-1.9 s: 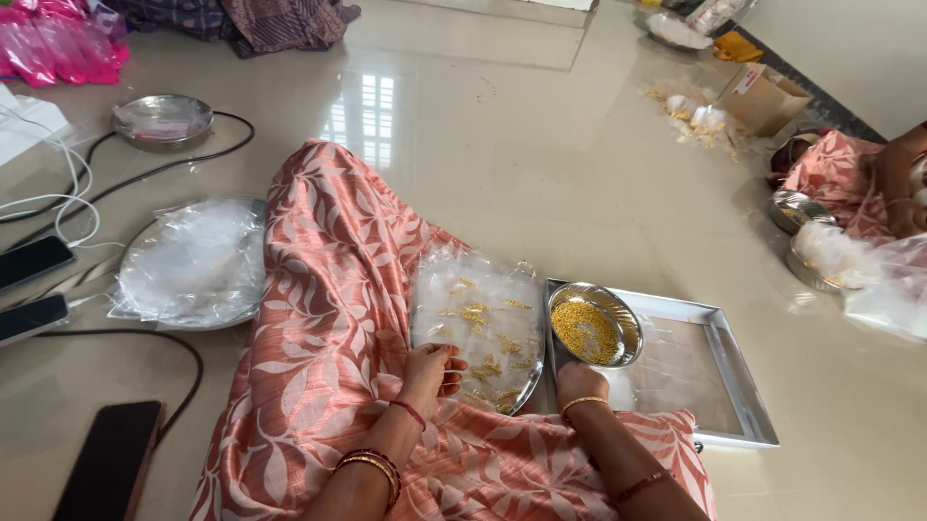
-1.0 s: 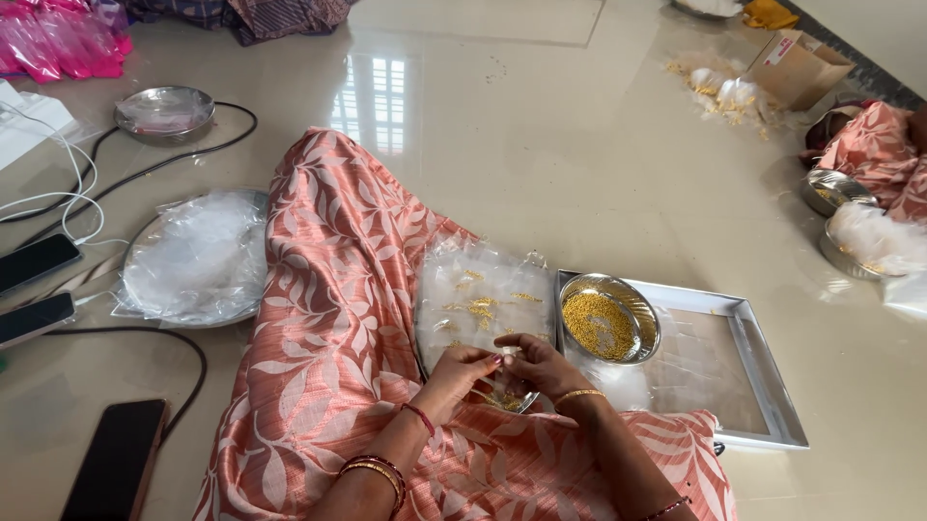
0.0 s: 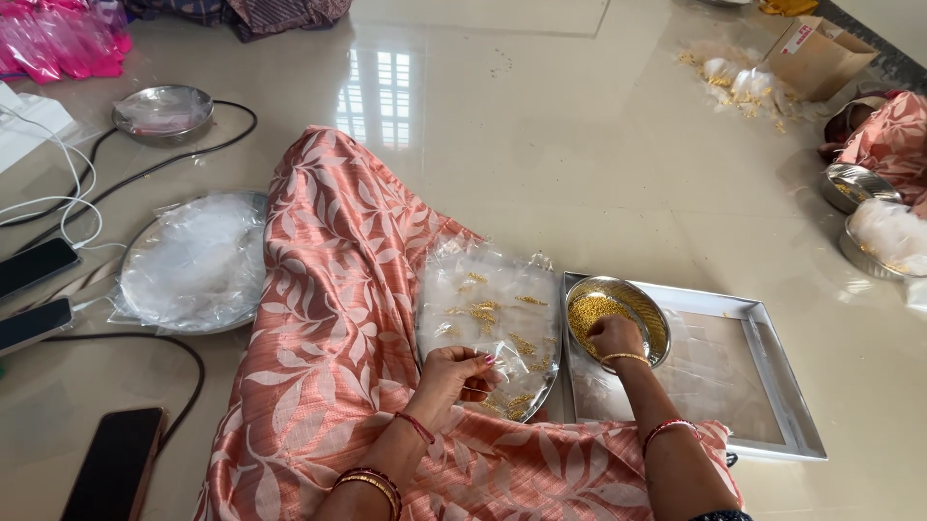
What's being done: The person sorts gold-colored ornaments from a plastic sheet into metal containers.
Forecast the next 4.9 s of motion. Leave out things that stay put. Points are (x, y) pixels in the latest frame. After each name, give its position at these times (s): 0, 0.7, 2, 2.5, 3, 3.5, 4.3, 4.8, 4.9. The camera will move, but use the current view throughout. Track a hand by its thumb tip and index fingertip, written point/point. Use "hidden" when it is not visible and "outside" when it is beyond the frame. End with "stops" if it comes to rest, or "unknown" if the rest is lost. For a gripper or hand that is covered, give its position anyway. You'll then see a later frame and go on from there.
small clear plastic pouch: (494, 366) (487, 350) (497, 351) (498, 351) (498, 348) (474, 361) hidden hidden hidden
left hand: (487, 355)/(489, 362) (471, 344)/(471, 350) (483, 340)/(499, 339) (483, 338)/(496, 339) (480, 335)/(493, 336) (451, 337)/(456, 338) (397, 313)/(398, 307) (418, 328)/(422, 326) (422, 328)/(429, 327)
right hand: (591, 340)/(588, 335) (500, 359)/(496, 354) (504, 312)/(502, 311) (513, 303)/(500, 302) (504, 307)/(507, 307) (532, 319)/(532, 320) (607, 384)/(622, 376) (605, 381)/(607, 376) (606, 381)/(613, 376)

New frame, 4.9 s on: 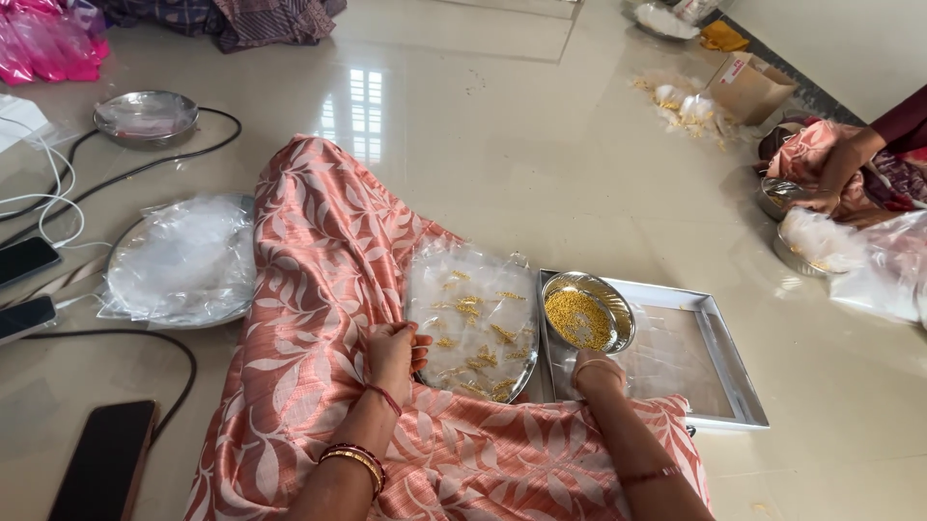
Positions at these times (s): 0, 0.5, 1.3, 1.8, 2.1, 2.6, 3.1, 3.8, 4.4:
small clear plastic pouch: hidden (490, 369) (476, 350) (482, 346) (485, 341) (489, 350) (493, 351) (490, 350) (462, 351)
left hand: (410, 327)/(417, 326) (485, 360)/(482, 355) (465, 338)/(465, 347) (466, 334)/(469, 344) (468, 336)/(471, 345) (475, 338)/(478, 346) (477, 341)/(483, 347) (479, 340)/(487, 341) (446, 329)/(448, 336)
right hand: (580, 375)/(586, 371) (497, 367)/(499, 364) (547, 326)/(544, 320) (554, 316)/(550, 312) (512, 323)/(505, 323) (511, 336)/(505, 336) (505, 329)/(501, 327) (501, 326)/(493, 320) (524, 299)/(516, 299)

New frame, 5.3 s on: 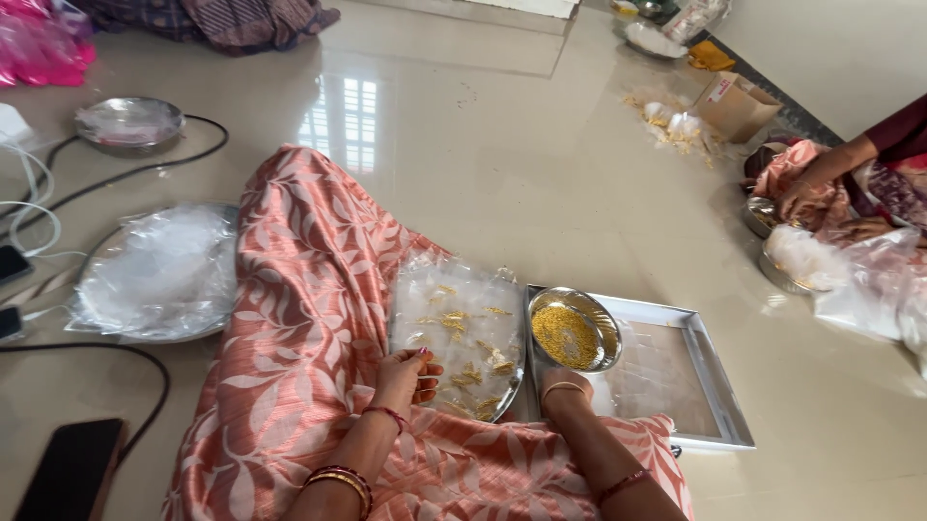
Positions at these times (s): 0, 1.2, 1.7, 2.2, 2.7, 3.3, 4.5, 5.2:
small clear plastic pouch: hidden (473, 371) (462, 369) (464, 367) (466, 366) (465, 366) (266, 380) (370, 426)
left hand: (428, 351)/(431, 356) (466, 369)/(465, 371) (453, 356)/(450, 366) (458, 353)/(455, 362) (459, 353)/(456, 362) (458, 354)/(454, 363) (272, 392)/(273, 393) (351, 430)/(350, 422)
right hand: (550, 391)/(554, 387) (560, 351)/(571, 353) (622, 310)/(659, 314) (570, 320)/(585, 315) (570, 317)/(568, 316) (559, 328)/(560, 327) unknown

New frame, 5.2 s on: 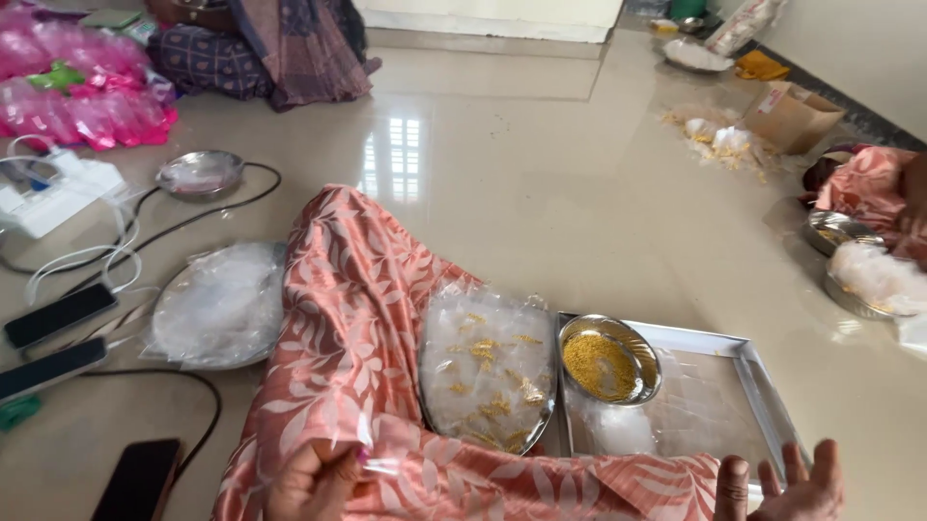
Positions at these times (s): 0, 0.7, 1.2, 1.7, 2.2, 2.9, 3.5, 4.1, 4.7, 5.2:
small clear plastic pouch: (371, 452) (458, 364) (461, 371) (469, 368) (477, 379) (479, 380) (474, 379) (473, 383) hidden hidden
left hand: (352, 456)/(351, 447) (445, 352)/(449, 356) (449, 358)/(454, 363) (458, 363)/(463, 369) (463, 366)/(470, 370) (462, 362)/(477, 367) (462, 364)/(476, 368) (465, 366)/(475, 373) (458, 377)/(455, 382) (442, 423)/(436, 419)
right hand: (728, 452)/(819, 451) (567, 364)/(567, 358) (605, 364)/(602, 363) (495, 372)/(491, 368) (489, 363)/(486, 358) (484, 349)/(481, 341) (517, 335)/(512, 328) (497, 371)/(493, 366) (478, 420)/(473, 417) (453, 467)/(453, 466)

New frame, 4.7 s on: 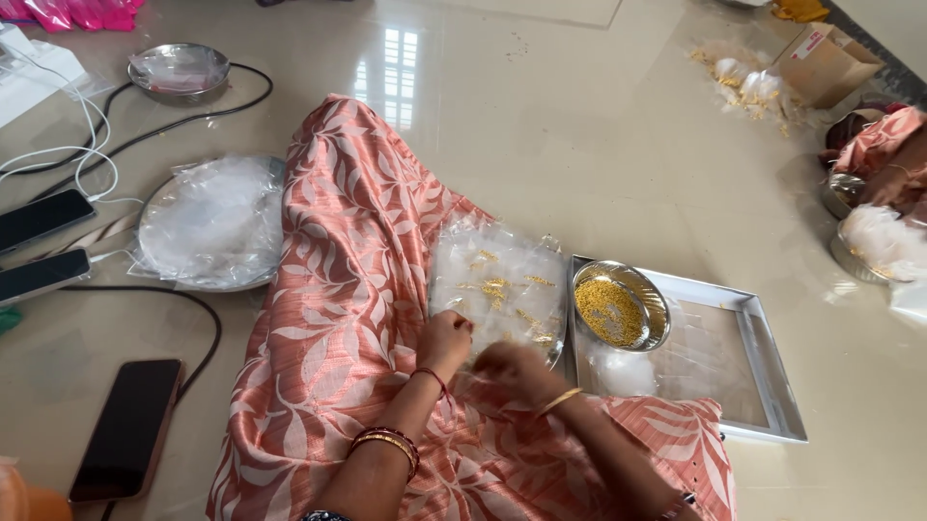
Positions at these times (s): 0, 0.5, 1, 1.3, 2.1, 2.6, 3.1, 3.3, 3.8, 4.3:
left hand: (470, 323)/(466, 327) (456, 367)/(449, 363) (438, 375)/(435, 371) (444, 375)/(444, 373) (461, 384)/(454, 375) (461, 370)/(450, 365) (462, 354)/(456, 358) (453, 356)/(444, 349) (480, 352)/(471, 326) (469, 334)/(456, 322)
right hand: (492, 367)/(486, 363) (465, 410)/(464, 409) (464, 441)/(454, 424) (468, 443)/(463, 426) (469, 434)/(463, 414) (458, 426)/(453, 408) (468, 425)/(468, 415) (470, 427)/(466, 416) (468, 422)/(469, 412) (602, 297)/(610, 297)

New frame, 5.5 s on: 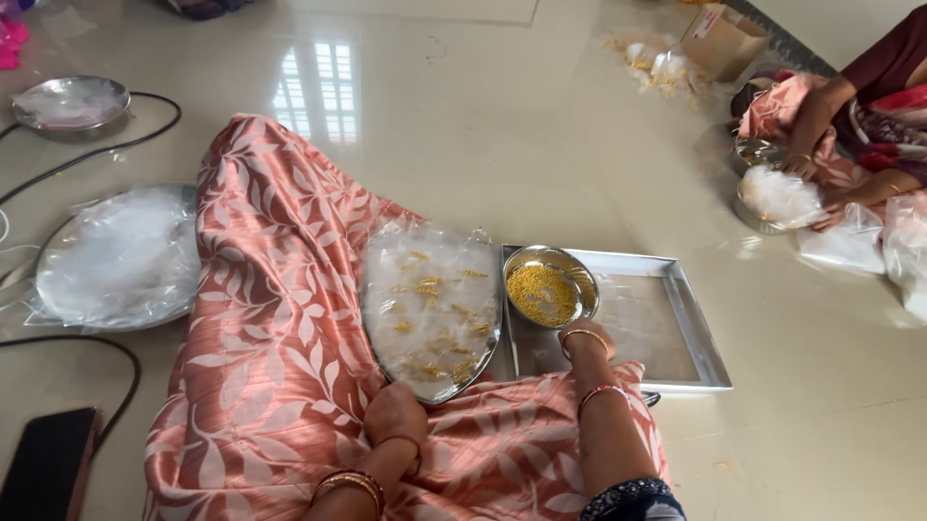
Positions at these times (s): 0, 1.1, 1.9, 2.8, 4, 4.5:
small clear plastic pouch: hidden hidden hidden (590, 291) (434, 329) (429, 323)
left hand: (408, 401)/(410, 404) (376, 394)/(374, 393) (463, 318)/(459, 320) (387, 343)/(385, 348) (421, 328)/(424, 332) (422, 327)/(423, 330)
right hand: (572, 339)/(577, 336) (565, 334)/(566, 341) (564, 330)/(570, 329) (580, 317)/(582, 319) (521, 316)/(518, 311) (550, 286)/(546, 285)

